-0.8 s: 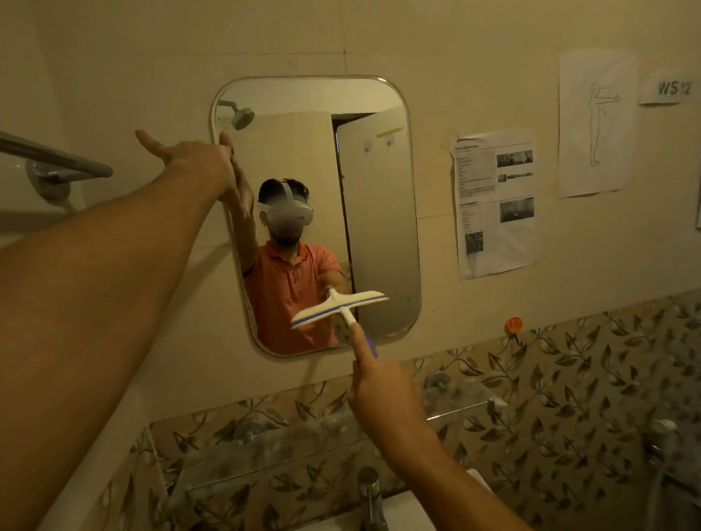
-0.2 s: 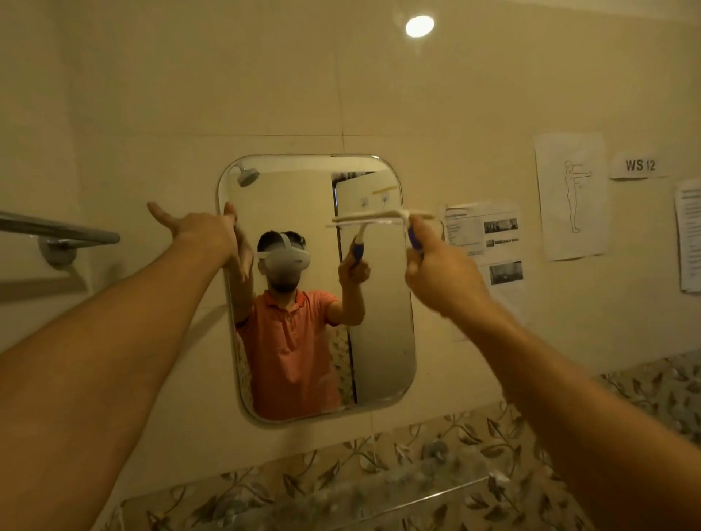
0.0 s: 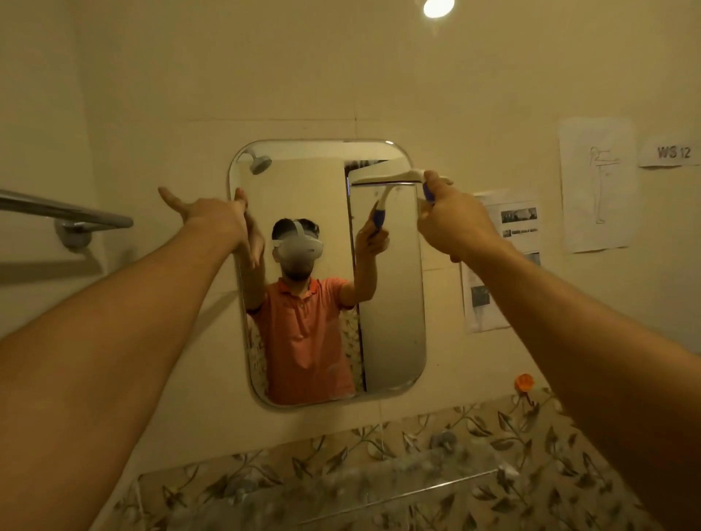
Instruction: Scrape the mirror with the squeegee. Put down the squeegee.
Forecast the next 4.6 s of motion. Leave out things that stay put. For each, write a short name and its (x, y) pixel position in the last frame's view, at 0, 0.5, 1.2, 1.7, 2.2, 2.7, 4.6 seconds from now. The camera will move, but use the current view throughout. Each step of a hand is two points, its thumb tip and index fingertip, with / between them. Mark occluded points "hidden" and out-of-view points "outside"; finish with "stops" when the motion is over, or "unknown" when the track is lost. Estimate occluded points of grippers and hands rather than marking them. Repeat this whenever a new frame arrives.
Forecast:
white squeegee with blue handle: (422, 182) (414, 358) (353, 371) (363, 390) (390, 399) (384, 423) (425, 503)
left hand: (260, 268)/(236, 198) (261, 268)/(235, 204) (258, 269)/(236, 197) (260, 268)/(239, 189) (257, 269)/(236, 193) (257, 276)/(236, 208) outside
right hand: (427, 206)/(427, 171) (420, 402)/(421, 354) (361, 440)/(368, 376) (376, 445)/(385, 388) (403, 451)/(406, 395) (402, 469)/(396, 415) (406, 424)/(411, 400)

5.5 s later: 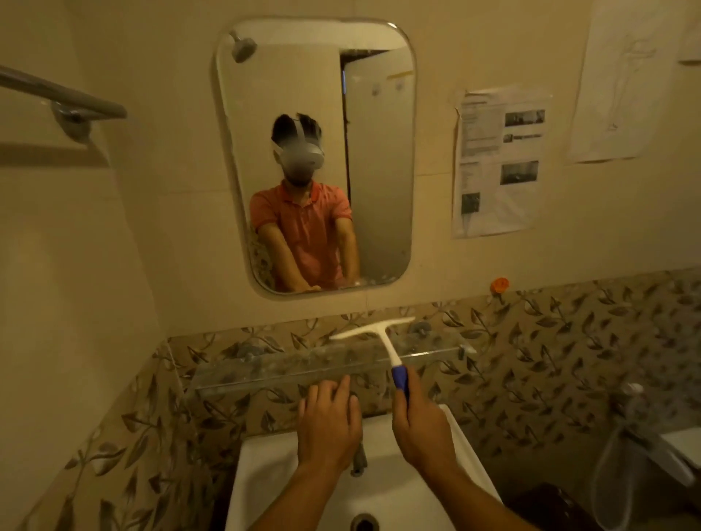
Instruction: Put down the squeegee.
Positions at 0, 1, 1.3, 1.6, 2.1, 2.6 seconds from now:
white squeegee with blue handle: (391, 349) (605, 389) (612, 432) (591, 452) (571, 504) (568, 528)
left hand: (353, 399)/(348, 387) (612, 405)/(613, 422) (624, 445)/(626, 456) (602, 464)/(602, 474) (578, 516)/(579, 527) outside
right hand: (398, 390)/(404, 369) (621, 422)/(624, 418) (636, 470)/(635, 460) (612, 486)/(613, 481) outside outside

